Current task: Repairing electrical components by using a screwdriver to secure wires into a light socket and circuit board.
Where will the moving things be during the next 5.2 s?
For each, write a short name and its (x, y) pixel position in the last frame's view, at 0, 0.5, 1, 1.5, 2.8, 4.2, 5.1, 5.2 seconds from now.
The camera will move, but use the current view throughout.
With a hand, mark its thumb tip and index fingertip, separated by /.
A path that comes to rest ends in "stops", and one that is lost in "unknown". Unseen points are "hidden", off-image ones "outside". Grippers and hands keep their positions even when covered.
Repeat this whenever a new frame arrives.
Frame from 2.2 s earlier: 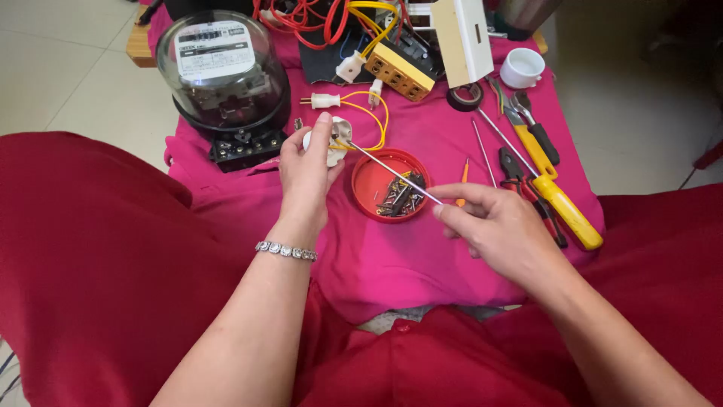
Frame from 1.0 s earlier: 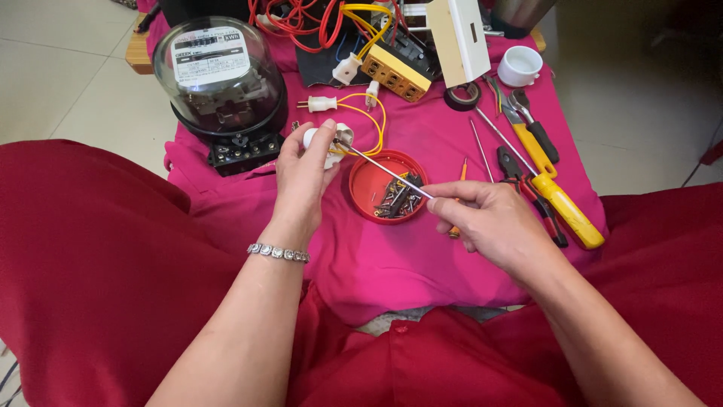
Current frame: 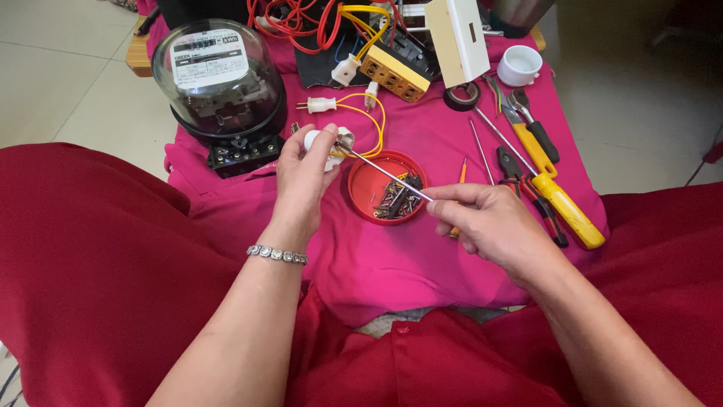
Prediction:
long red-handled screwdriver: (425, 197) (429, 210) (426, 205) (433, 198) (436, 185) (436, 198) (437, 196) (431, 193)
left hand: (338, 124)/(314, 128) (339, 125)/(317, 118) (339, 127)/(317, 125) (343, 124)/(316, 127) (317, 109)/(323, 133) (364, 142)/(330, 131) stops
right hand: (436, 209)/(428, 196) (439, 203)/(416, 207) (433, 225)/(422, 203) (438, 222)/(431, 203) (450, 206)/(442, 190) (451, 212)/(441, 215) (446, 210)/(435, 207) (440, 200)/(431, 209)

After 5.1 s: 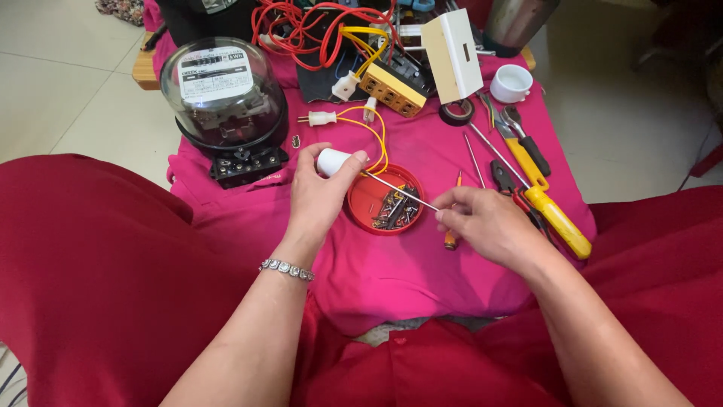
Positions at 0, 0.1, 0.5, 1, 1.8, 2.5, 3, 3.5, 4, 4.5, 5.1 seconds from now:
white light socket: (333, 162) (333, 162) (335, 167) (331, 169) (344, 171) (341, 164) (368, 163) (370, 163) (369, 165) (343, 153) (338, 155)
long red-handled screwdriver: (434, 208) (429, 205) (427, 194) (421, 191) (422, 187) (429, 187) (432, 182) (427, 180) (421, 185) stops
white plug with yellow wires: (366, 125) (366, 125) (366, 125) (366, 125) (366, 125) (366, 125) (362, 133) (384, 139) (384, 136) (385, 143) (384, 146)
left hand: (368, 158)/(332, 148) (368, 157)/(332, 148) (366, 158)/(334, 150) (366, 160)/(333, 159) (335, 154)/(338, 160) (317, 142)/(333, 167) (345, 145)/(359, 162) (348, 142)/(360, 163) (343, 147)/(355, 166) (316, 141)/(329, 157) (313, 142)/(320, 151)
right hand: (443, 222)/(432, 218) (437, 212)/(428, 221) (427, 193)/(424, 211) (424, 197)/(421, 205) (426, 192)/(420, 193) (432, 196)/(429, 194) (407, 172)/(403, 165) (396, 177)/(398, 177) (395, 183)/(394, 183) (398, 193)/(399, 193) (403, 200)/(410, 182)

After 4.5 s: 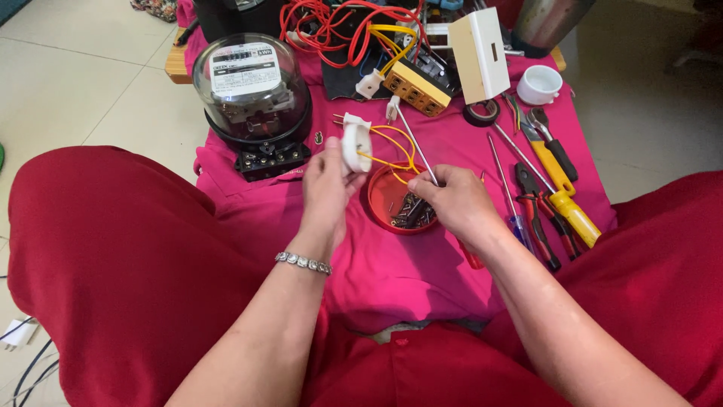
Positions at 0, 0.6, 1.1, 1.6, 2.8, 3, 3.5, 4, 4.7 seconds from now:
white light socket: (355, 148) (351, 150) (337, 152) (334, 159) (337, 156) (342, 157) (352, 167) (356, 170) (353, 161)
long red-handled screwdriver: (435, 183) (436, 185) (420, 192) (412, 207) (414, 203) (416, 201) (423, 202) (425, 200) (439, 191)
left hand: (329, 136)/(341, 152) (325, 137)/(332, 146) (306, 144)/(322, 145) (306, 144)/(313, 134) (325, 138)/(322, 128) (334, 139)/(327, 133) (350, 145)/(337, 152) (360, 150)/(346, 154) (341, 134)/(340, 152)
right hand: (409, 189)/(410, 189) (414, 196)/(421, 179) (421, 201)/(413, 188) (421, 215)/(402, 201) (416, 212)/(397, 197) (423, 205)/(412, 213) (425, 209)/(421, 211) (422, 207)/(415, 203) (419, 190)/(416, 190)

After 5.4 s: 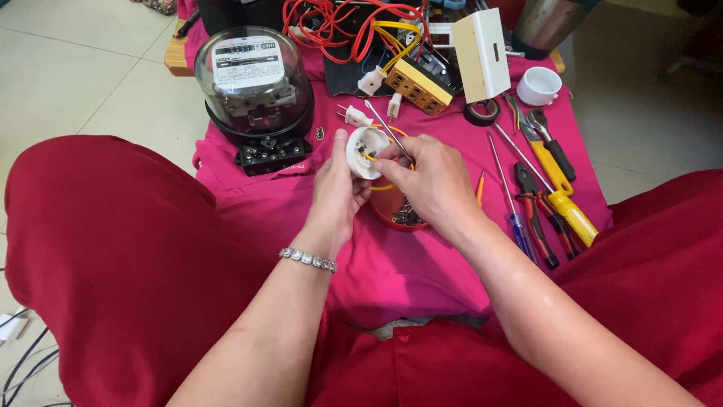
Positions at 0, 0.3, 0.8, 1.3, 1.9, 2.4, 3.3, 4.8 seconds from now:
white light socket: (365, 151) (365, 154) (342, 140) (348, 138) (351, 154) (359, 138) (340, 140) (332, 150)
long red-handled screwdriver: (411, 162) (405, 162) (436, 160) (469, 167) (453, 176) (456, 168) (443, 146) (443, 184)
white plug with yellow wires: (391, 130) (396, 130) (403, 134) (410, 132) (406, 130) (414, 131) stops
small orange screwdriver: (480, 192) (480, 192) (480, 192) (480, 192) (480, 192) (480, 192) (442, 215) (451, 204)
left hand: (343, 127)/(359, 157) (346, 131)/(354, 164) (313, 123)/(336, 153) (323, 126)/(333, 137) (355, 166)/(339, 146) (356, 141)/(335, 130) (302, 126)/(338, 136) (312, 113)/(327, 130)
right hand: (382, 169)/(385, 161) (380, 175)/(386, 171) (412, 176)/(415, 173) (437, 171)/(438, 162) (440, 194)/(430, 175) (431, 181)/(445, 182) (444, 152)/(441, 142) (446, 211)/(427, 174)

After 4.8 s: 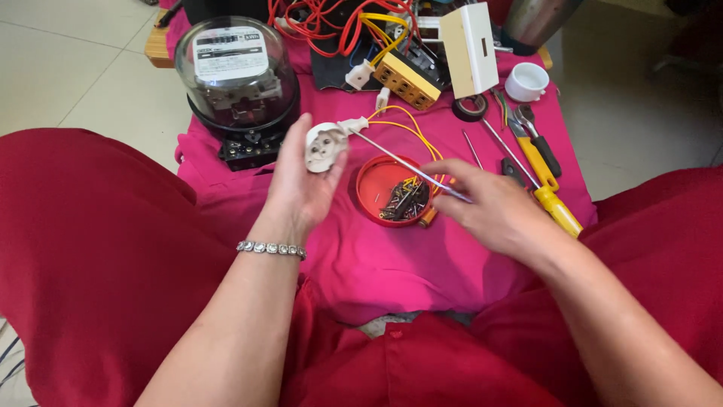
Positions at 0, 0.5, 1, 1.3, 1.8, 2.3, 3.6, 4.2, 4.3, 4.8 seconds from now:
long red-handled screwdriver: (435, 182) (420, 190) (418, 192) (416, 192) (415, 195) (414, 201) (417, 194) stops
left hand: (303, 109)/(319, 127) (298, 120)/(302, 129) (298, 108)/(303, 135) (296, 107)/(304, 137) (308, 111)/(307, 140) stops
right hand: (437, 209)/(419, 172) (430, 218)/(416, 187) (430, 218)/(416, 191) (426, 219)/(413, 192) (429, 215)/(414, 195) (419, 215)/(425, 206) (425, 203)/(441, 208) (438, 192)/(437, 215) (420, 211)/(438, 201) (426, 204)/(442, 204)

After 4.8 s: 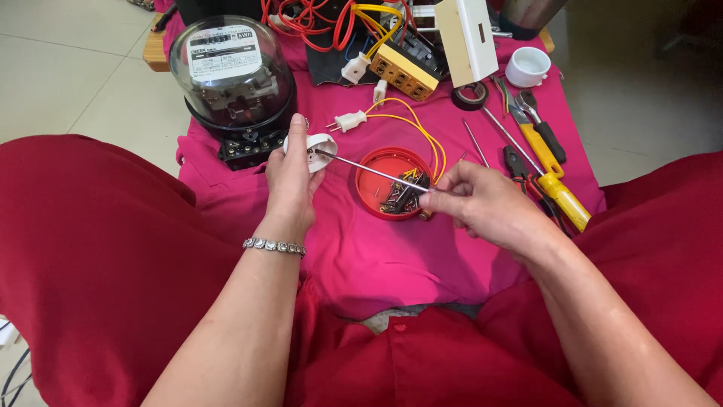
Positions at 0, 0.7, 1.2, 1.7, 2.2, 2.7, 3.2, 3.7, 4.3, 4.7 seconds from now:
left hand: (301, 112)/(302, 141) (276, 107)/(300, 134) (288, 108)/(302, 133) (296, 111)/(303, 136) (322, 114)/(310, 136) (289, 107)/(304, 135) (292, 108)/(303, 134) (318, 111)/(306, 131) (314, 112)/(306, 132) (312, 107)/(307, 129)
right hand: (422, 199)/(438, 198) (423, 192)/(413, 189) (423, 194)/(415, 194) (428, 188)/(422, 203) (425, 175)/(424, 203) (420, 193)/(420, 194) (422, 191)/(421, 192) (430, 182)/(427, 202) (430, 180)/(433, 207) (432, 179)/(433, 202)

